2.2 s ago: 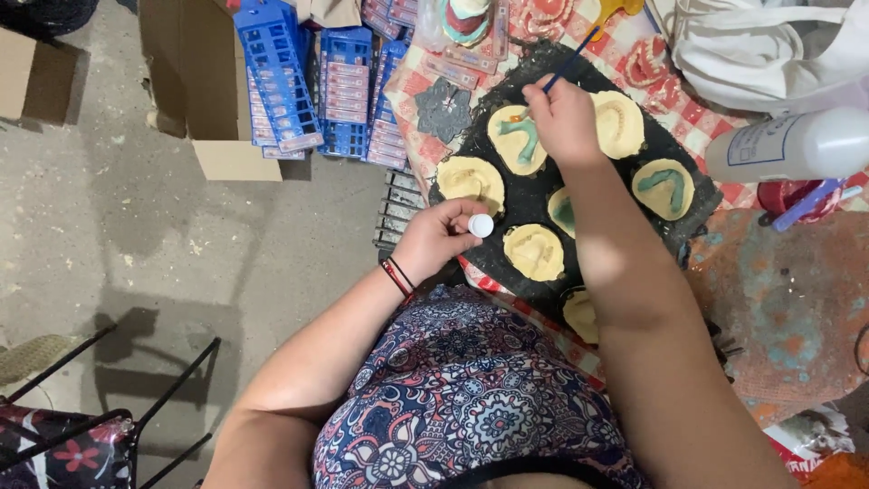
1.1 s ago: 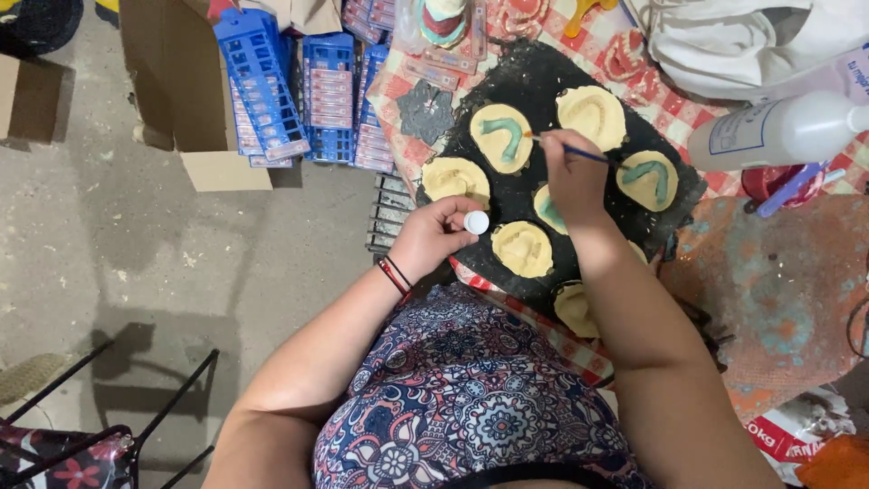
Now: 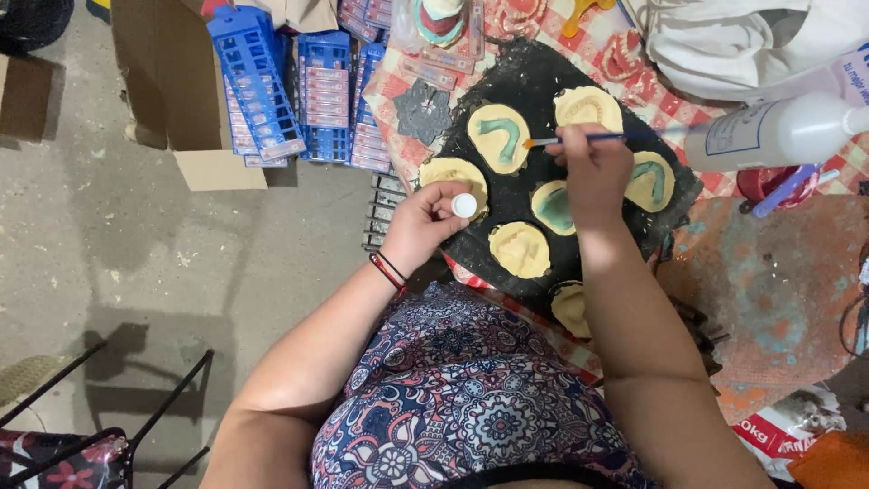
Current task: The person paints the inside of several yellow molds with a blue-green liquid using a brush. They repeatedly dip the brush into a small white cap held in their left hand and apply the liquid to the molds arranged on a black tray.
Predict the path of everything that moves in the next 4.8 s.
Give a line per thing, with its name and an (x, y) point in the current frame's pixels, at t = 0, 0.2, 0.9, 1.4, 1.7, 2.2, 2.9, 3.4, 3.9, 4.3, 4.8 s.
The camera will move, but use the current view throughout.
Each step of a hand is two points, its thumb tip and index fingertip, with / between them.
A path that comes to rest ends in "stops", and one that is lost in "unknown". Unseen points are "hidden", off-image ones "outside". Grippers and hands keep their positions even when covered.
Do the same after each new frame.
blue-handled paintbrush: (576, 139) (570, 126) (544, 108) (546, 65) (558, 72) (553, 167) (552, 146) (536, 116) (544, 83) (566, 172) (516, 270)
small white bottle cap: (463, 205) (469, 211) (463, 216) (458, 216) (465, 218) (466, 219) (459, 223) (458, 228) (452, 228) (443, 231) (449, 238)
left hand: (468, 221)/(465, 189) (470, 228)/(469, 195) (466, 233)/(466, 201) (461, 236)/(463, 204) (466, 237)/(470, 207) (469, 237)/(469, 206) (458, 240)/(460, 208) (458, 245)/(460, 213) (455, 246)/(458, 216) (447, 248)/(443, 216) (454, 257)/(450, 225)
right hand: (566, 129)/(556, 134) (534, 127)/(531, 138) (529, 103)/(525, 113) (530, 70)/(532, 94) (526, 78)/(521, 85) (530, 161)/(528, 170) (528, 146)/(529, 158) (513, 123)/(512, 122) (518, 90)/(510, 95) (543, 158)/(538, 167) (474, 258)/(471, 256)

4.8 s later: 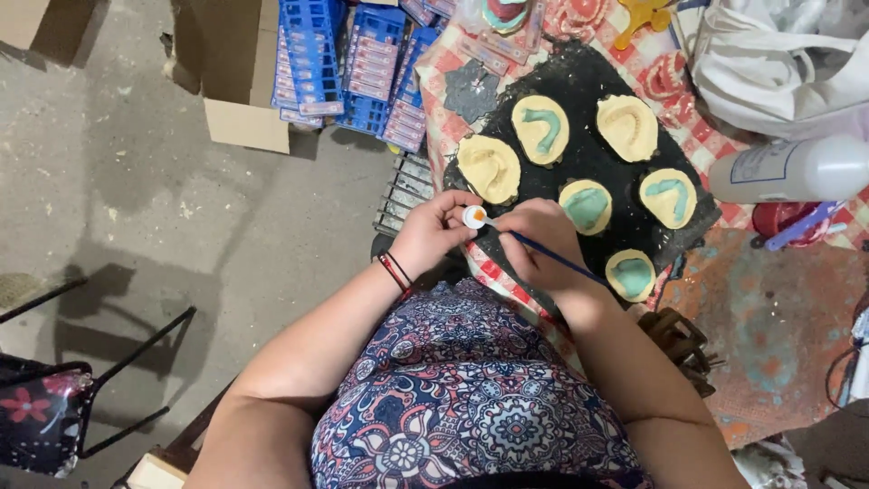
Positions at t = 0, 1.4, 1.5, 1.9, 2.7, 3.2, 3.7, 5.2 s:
blue-handled paintbrush: (540, 249) (522, 151) (528, 148) (510, 131) (551, 143) (539, 149) (554, 185) (541, 179)
small white bottle cap: (474, 216) (457, 226) (455, 226) (456, 226) (459, 227) (457, 227) (462, 228) (465, 233)
left hand: (475, 235)/(478, 203) (456, 243)/(458, 213) (455, 243)/(457, 214) (457, 243)/(459, 214) (458, 244)/(461, 213) (457, 244)/(461, 213) (461, 244)/(464, 213) (463, 250)/(467, 219)
right hand: (502, 232)/(498, 229) (502, 146)/(502, 147) (507, 141)/(505, 141) (477, 141)/(474, 143) (523, 149)/(523, 152) (515, 157)/(518, 161) (529, 175)/(525, 175) (512, 166)/(506, 171)

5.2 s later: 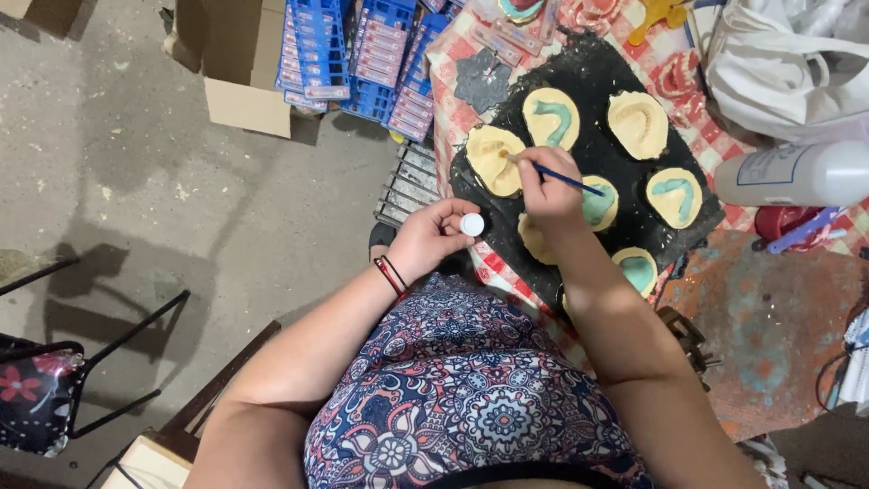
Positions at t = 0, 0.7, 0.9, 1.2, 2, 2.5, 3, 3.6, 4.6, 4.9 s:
blue-handled paintbrush: (551, 173) (533, 182) (533, 166) (540, 130) (564, 147) (599, 246) (643, 272) (691, 169) (708, 90) (724, 99)
small white bottle cap: (471, 224) (473, 226) (475, 229) (471, 227) (475, 223) (512, 211) (568, 224) (575, 187) (569, 214) (566, 216)
left hand: (469, 241)/(474, 211) (473, 244)/(479, 213) (474, 244)/(480, 214) (469, 243)/(475, 213) (472, 241)/(479, 209) (508, 231)/(519, 198) (563, 239)/(579, 211) (569, 203)/(581, 174) (568, 229)/(579, 206) (563, 232)/(576, 210)
right hand: (522, 158)/(516, 163) (512, 175)/(512, 186) (510, 175)/(513, 176) (524, 145)/(531, 149) (536, 157)/(533, 167) (571, 229)/(556, 224) (613, 239)/(602, 234) (690, 154)/(664, 157) (679, 86)/(671, 86) (698, 89)/(685, 93)

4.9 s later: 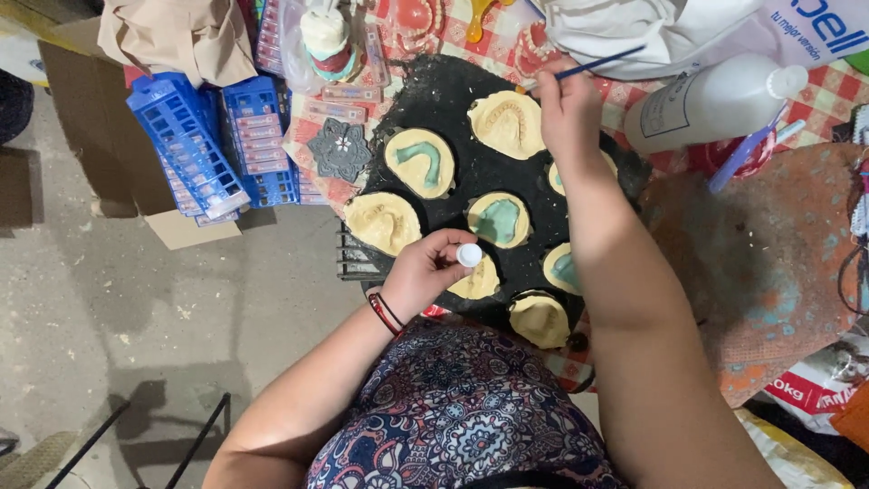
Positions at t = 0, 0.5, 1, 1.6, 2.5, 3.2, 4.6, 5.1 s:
blue-handled paintbrush: (578, 69) (566, 73) (525, 63) (578, 56) (564, 248) (566, 240) (552, 81) (554, 71)
small white bottle cap: (468, 254) (470, 258) (467, 260) (464, 261) (475, 225) (483, 229) (460, 243) (458, 244)
left hand: (472, 270)/(475, 244) (474, 273)/(476, 246) (472, 276)/(474, 250) (469, 278)/(472, 251) (478, 244)/(479, 208) (484, 243)/(489, 214) (466, 261)/(464, 229) (465, 262)/(462, 230)
right hand: (546, 72)/(538, 78) (531, 78)/(524, 85) (494, 82)/(495, 84) (541, 63)/(541, 63) (508, 236)/(494, 231) (511, 231)/(508, 235) (536, 96)/(541, 104) (535, 82)/(537, 86)

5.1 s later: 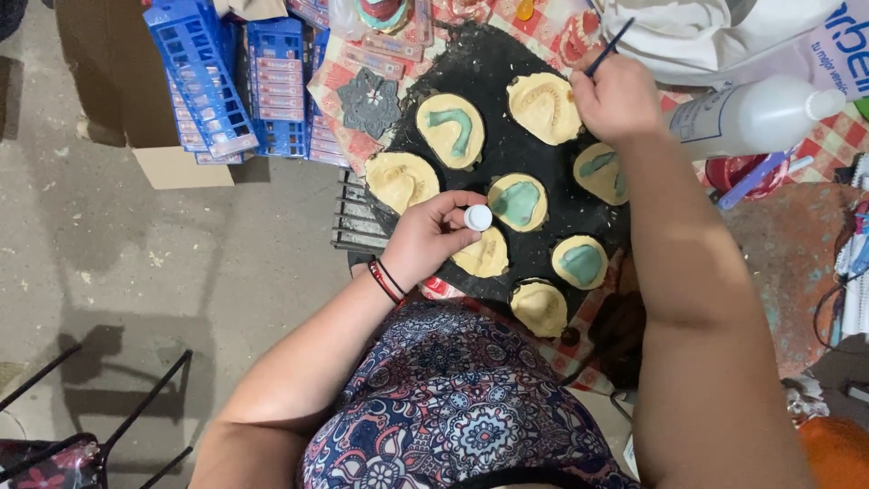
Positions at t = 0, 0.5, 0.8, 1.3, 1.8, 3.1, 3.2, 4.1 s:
blue-handled paintbrush: (597, 62) (583, 66) (583, 67) (586, 73) (596, 74) (596, 163) (606, 158) (755, 155)
small white bottle cap: (478, 217) (476, 218) (476, 219) (477, 221) (477, 222) (481, 222) (485, 225) (484, 237)
left hand: (481, 236)/(485, 203) (480, 237)/(484, 206) (479, 237)/(483, 206) (480, 239)/(484, 208) (481, 240)/(485, 209) (480, 240)/(485, 206) (484, 242)/(490, 209) (496, 254)/(491, 230)
right hand: (578, 70)/(577, 75) (568, 71)/(567, 79) (569, 74)/(564, 75) (566, 80)/(558, 78) (575, 82)/(565, 85) (574, 147)/(561, 149) (587, 140)/(573, 136) (720, 114)/(811, 113)

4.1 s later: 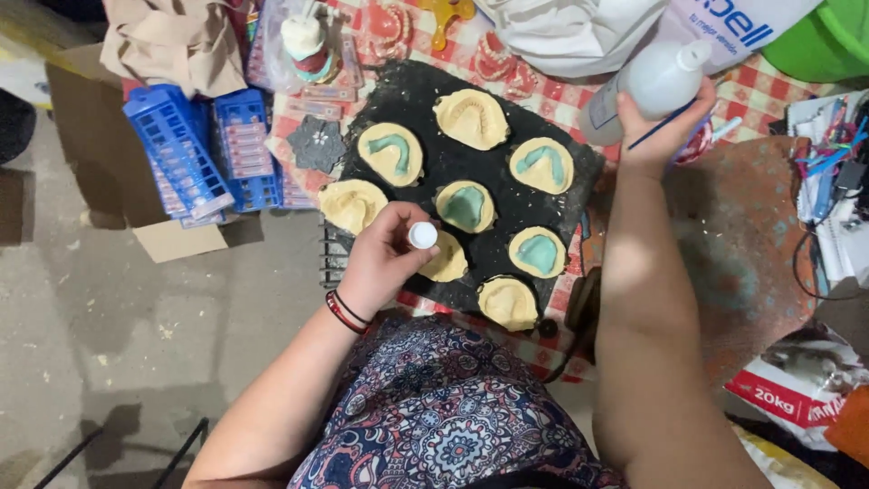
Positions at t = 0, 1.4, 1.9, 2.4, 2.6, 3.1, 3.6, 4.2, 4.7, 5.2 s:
blue-handled paintbrush: (665, 121) (633, 267) (653, 267) (687, 224) (738, 154) (688, 128) (523, 228) (541, 104) (497, 77) (475, 78)
small white bottle cap: (422, 235) (485, 274) (499, 274) (488, 260) (454, 239) (432, 203) (457, 191) (446, 179) (439, 189) (440, 189)
translucent plastic bottle: (649, 88) (625, 222) (626, 232) (636, 196) (689, 122) (658, 99) stops
left hand: (437, 250)/(426, 227) (490, 300)/(497, 250) (502, 298)/(510, 251) (495, 287)/(499, 234) (460, 263)/(462, 218) (439, 222)/(436, 186) (464, 205)/(463, 170) (453, 197)/(451, 163) (444, 206)/(442, 173) (445, 205)/(444, 172)
right hand: (625, 92)/(699, 74) (572, 255)/(603, 253) (555, 272)/(623, 252) (595, 215)/(680, 178) (662, 141)/(762, 107) (665, 117)/(707, 87) (487, 215)/(476, 204) (518, 103)/(513, 104) (484, 93)/(482, 91) (477, 94)/(478, 106)

